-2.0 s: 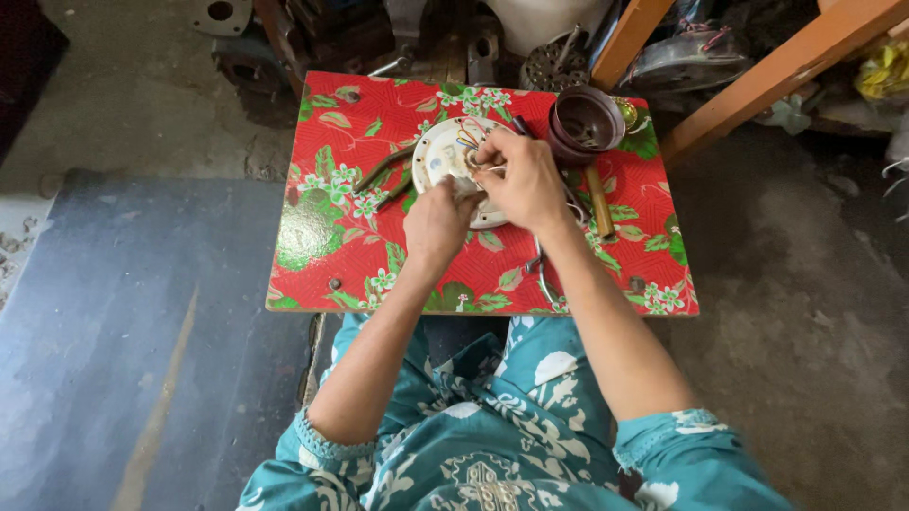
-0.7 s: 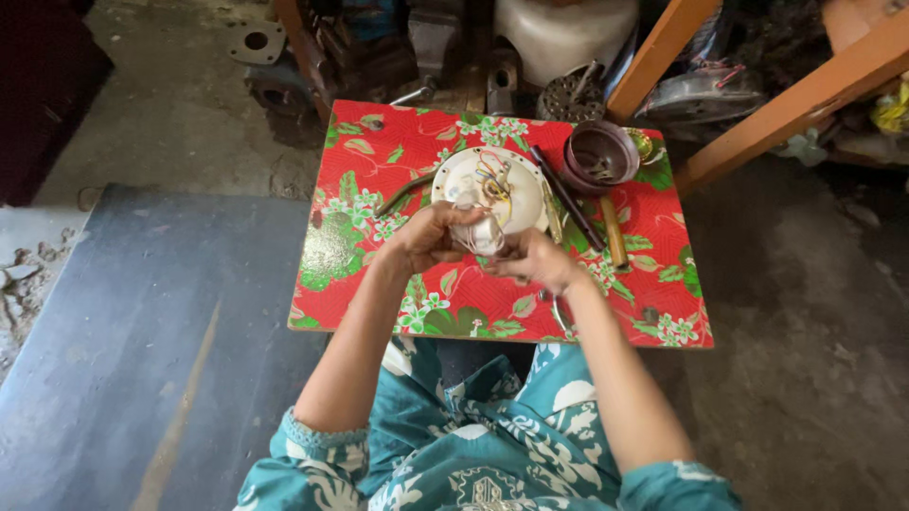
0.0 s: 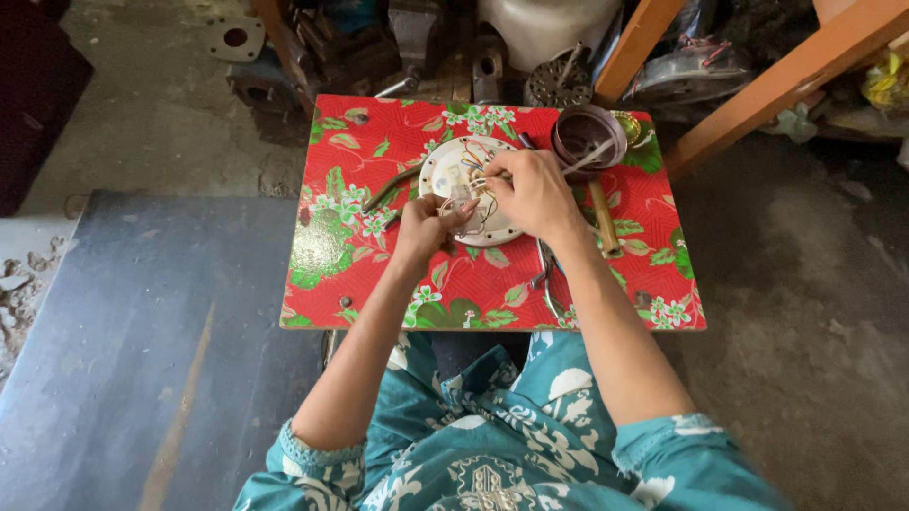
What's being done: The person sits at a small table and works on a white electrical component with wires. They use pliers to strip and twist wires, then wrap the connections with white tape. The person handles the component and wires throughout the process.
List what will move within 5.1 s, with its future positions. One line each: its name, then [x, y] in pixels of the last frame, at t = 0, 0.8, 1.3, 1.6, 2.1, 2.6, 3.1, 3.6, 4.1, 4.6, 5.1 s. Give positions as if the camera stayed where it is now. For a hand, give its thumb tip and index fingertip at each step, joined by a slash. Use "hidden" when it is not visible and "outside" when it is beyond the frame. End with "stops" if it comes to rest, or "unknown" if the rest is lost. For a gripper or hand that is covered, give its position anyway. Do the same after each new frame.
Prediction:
white cylindrical capacitor with leads: [457, 209] [455, 210] [454, 212] [458, 196] [474, 242] [487, 203] [580, 125] [572, 137] [575, 135] [581, 130] [581, 130]
left hand: [471, 206]/[459, 213] [471, 209]/[453, 211] [444, 201]/[443, 200] [439, 188]/[450, 186] [475, 232]/[476, 236] [492, 209]/[470, 177] [446, 208]/[442, 210] [440, 213]/[432, 210] [438, 203]/[416, 195] [440, 203]/[413, 190] [444, 199]/[415, 179]
right hand: [493, 178]/[492, 174] [485, 192]/[484, 187] [470, 226]/[467, 218] [473, 249]/[475, 240] [499, 231]/[488, 225] [494, 192]/[495, 177] [597, 110]/[603, 107] [589, 115]/[600, 114] [590, 109]/[604, 109] [483, 169]/[484, 151] [471, 167]/[481, 159]

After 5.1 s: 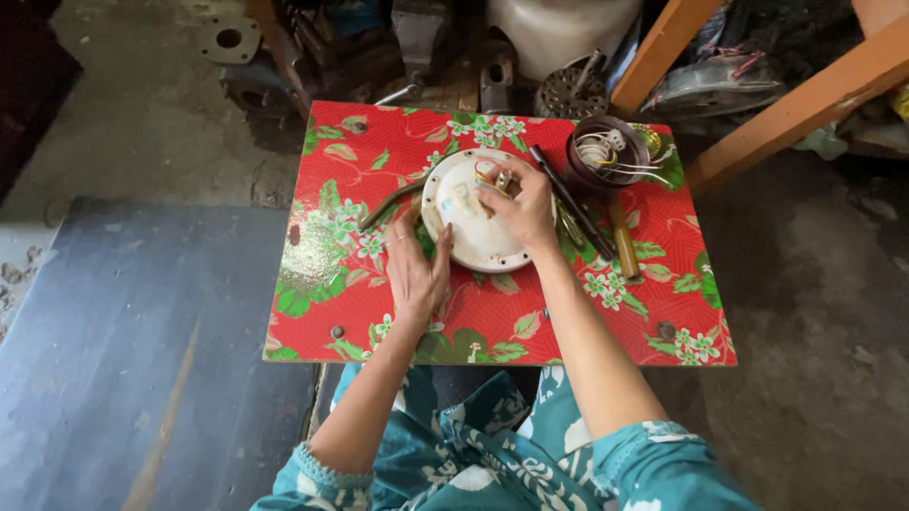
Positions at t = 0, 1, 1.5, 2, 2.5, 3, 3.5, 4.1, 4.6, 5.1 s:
bunch of coloured motor wires: [491, 173] [467, 182] [470, 178] [470, 193] [482, 199] [485, 190] [495, 179] [501, 177] [492, 186] [485, 192]
left hand: [448, 229]/[415, 207] [439, 159]/[445, 165] [481, 194]/[480, 184] [478, 207]/[473, 203] [487, 221]/[479, 205] [482, 206]/[479, 195] [476, 190]/[479, 179] [494, 189]/[483, 169] [488, 192]/[474, 142] [486, 195]/[482, 174]
right hand: [478, 192]/[489, 184] [478, 199]/[491, 189] [485, 198]/[490, 191] [481, 202]/[491, 179] [490, 197]/[486, 182] [497, 177]/[490, 174] [496, 178]/[488, 173] [490, 191]/[491, 175] [474, 199]/[493, 180] [478, 194]/[487, 184]

